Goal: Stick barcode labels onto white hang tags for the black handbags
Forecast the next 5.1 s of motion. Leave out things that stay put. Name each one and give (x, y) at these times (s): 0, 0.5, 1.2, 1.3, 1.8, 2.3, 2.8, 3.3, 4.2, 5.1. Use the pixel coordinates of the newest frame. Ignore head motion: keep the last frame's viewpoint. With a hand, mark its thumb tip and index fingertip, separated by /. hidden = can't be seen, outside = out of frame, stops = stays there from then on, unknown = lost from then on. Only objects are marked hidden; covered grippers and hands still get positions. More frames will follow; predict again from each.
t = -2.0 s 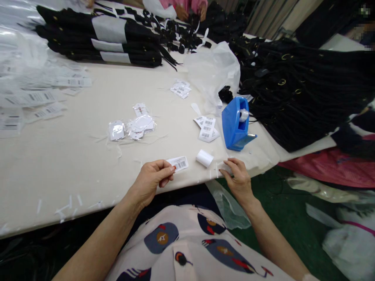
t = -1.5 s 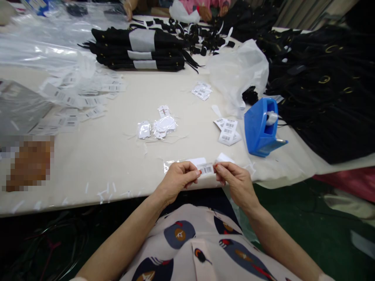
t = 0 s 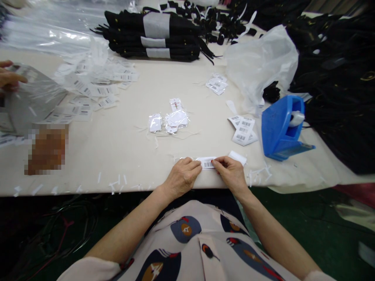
barcode label: (208, 165) (208, 164) (208, 165) (208, 165) (208, 165) (208, 166) (206, 169) (198, 169) (218, 135) hidden
white hang tag in clear sleeve: (203, 162) (204, 161) (203, 161) (204, 162) (205, 164) (205, 165) (205, 168) (196, 169) (216, 135) hidden
curled roll of white paper: (238, 158) (238, 158) (238, 158) (238, 158) (238, 158) (238, 158) (238, 158) (238, 158) hidden (246, 157)
left hand: (198, 171)/(201, 170) (199, 173)/(205, 167) (200, 173)/(206, 167) (200, 173)/(205, 167) (198, 169)/(201, 163) (194, 166)/(190, 160) (197, 168)/(196, 164) (206, 166)/(201, 160) (186, 144)/(183, 151) (193, 123)/(193, 118)
right hand: (213, 161)/(213, 164) (213, 161)/(214, 164) (207, 176)/(204, 163) (206, 176)/(205, 162) (215, 168)/(215, 158) (214, 165)/(217, 161) (212, 164)/(216, 158) (214, 166)/(210, 166) (220, 131)/(222, 130) (239, 159)/(238, 151)

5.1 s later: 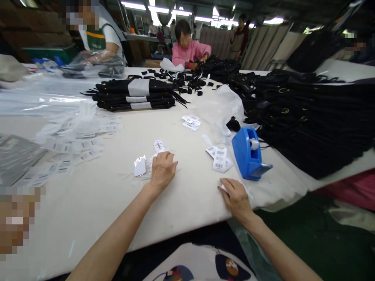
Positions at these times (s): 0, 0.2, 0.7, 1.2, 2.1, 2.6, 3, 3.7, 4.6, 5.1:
curled roll of white paper: (225, 187) (240, 188) (256, 189) (262, 193) hidden hidden hidden hidden hidden hidden
sheet of barcode labels: (220, 158) (220, 158) (220, 158) (220, 158) (220, 157) (222, 158) (222, 158) (205, 170) (197, 218) (195, 225)
left hand: (175, 162)/(174, 157) (198, 169)/(198, 169) (250, 200)/(243, 179) (252, 198)/(252, 204) (221, 168)/(214, 164) (215, 165)/(216, 168) (217, 166)/(217, 168) (210, 181)/(204, 184) (198, 223)/(198, 221) (197, 221)/(197, 222)
right hand: (222, 188)/(219, 181) (236, 183)/(233, 180) (259, 181)/(245, 179) (258, 202)/(254, 204) (232, 176)/(232, 169) (225, 180)/(224, 174) (224, 179)/(224, 175) (232, 174)/(226, 178) (205, 222)/(200, 203) (201, 221)/(196, 216)

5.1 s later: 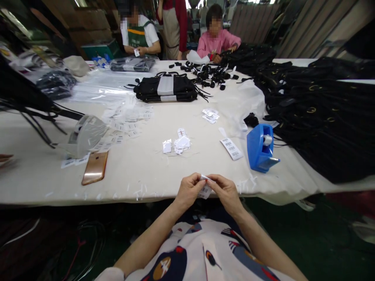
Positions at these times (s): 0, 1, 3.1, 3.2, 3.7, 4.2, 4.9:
sheet of barcode labels: (204, 186) (208, 168) (210, 158) stops
barcode label: hidden (225, 168) hidden hidden hidden (208, 181) (203, 183)
left hand: (206, 182)/(206, 184) (208, 163)/(207, 165) (119, 199)/(120, 201) (119, 198)/(120, 200) (121, 198)/(117, 197) (116, 185)/(121, 187) (199, 179)/(200, 188)
right hand: (209, 182)/(206, 181) (231, 169)/(234, 161) unknown

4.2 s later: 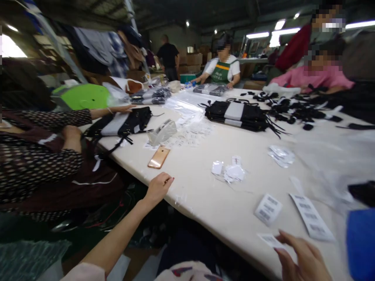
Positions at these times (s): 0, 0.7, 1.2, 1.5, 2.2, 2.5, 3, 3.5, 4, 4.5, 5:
barcode label: (270, 240) (268, 241) (257, 225) (259, 229) (259, 232) (260, 227) (256, 218) (271, 220) (268, 225) (272, 224) (284, 227)
white hang tag in clear sleeve: (217, 168) (217, 168) (217, 168) (217, 168) (217, 168) (217, 168) (217, 168) (217, 168) (217, 166) (231, 157) (255, 190)
left hand: (172, 179)/(173, 183) (263, 232)/(260, 243) (257, 221)/(250, 224) (257, 227)/(254, 227) (254, 224)/(258, 215) (257, 223)/(256, 226) (255, 215)/(251, 215) (237, 174)/(234, 169) (239, 174)/(236, 164) (236, 157)/(233, 156) (257, 194)/(250, 189)
right hand: (274, 246)/(276, 229) (270, 250)/(274, 231) (267, 244)/(274, 232) (273, 232)/(267, 228) (270, 235)/(268, 239) (274, 235)/(269, 227) (262, 223)/(261, 224) (277, 232)/(277, 234) (274, 232)/(272, 233) (278, 229)/(276, 234) (292, 235)/(291, 234)

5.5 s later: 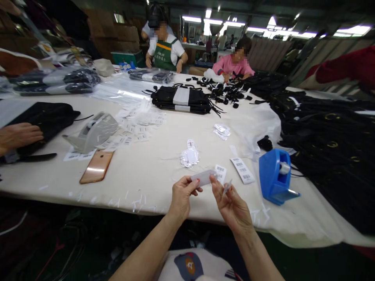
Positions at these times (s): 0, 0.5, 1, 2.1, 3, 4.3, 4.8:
barcode label: (227, 187) (208, 210) (208, 222) (209, 211) (211, 198) (203, 195) (194, 194)
white hang tag in clear sleeve: (203, 178) (198, 189) (199, 204) (200, 187) (194, 194) (194, 193) (187, 193)
left hand: (201, 181)/(198, 182) (194, 186)/(188, 171) (197, 202)/(193, 205) (197, 188)/(198, 185) (191, 192)/(186, 199) (187, 197)/(189, 200) (185, 196)/(189, 199)
right hand: (228, 186)/(227, 185) (213, 206)/(215, 207) (213, 215)/(216, 215) (211, 207)/(210, 207) (212, 197)/(213, 196) (207, 194)/(208, 196) (196, 191)/(201, 192)

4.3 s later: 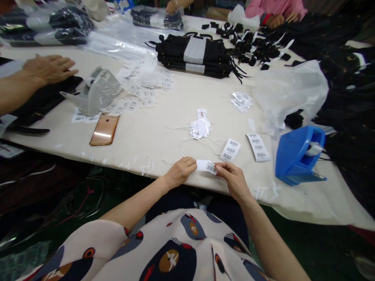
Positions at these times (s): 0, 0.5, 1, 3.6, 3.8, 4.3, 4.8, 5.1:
barcode label: (212, 168) (202, 166) (203, 166) hidden hidden hidden (204, 168) (204, 171)
right hand: (216, 167)/(217, 169) (204, 163)/(209, 165) (204, 165)/(210, 166) (198, 167)/(203, 162) (200, 165)/(205, 159) (205, 166)/(209, 161) (206, 168)/(210, 161) (210, 168)/(212, 167)

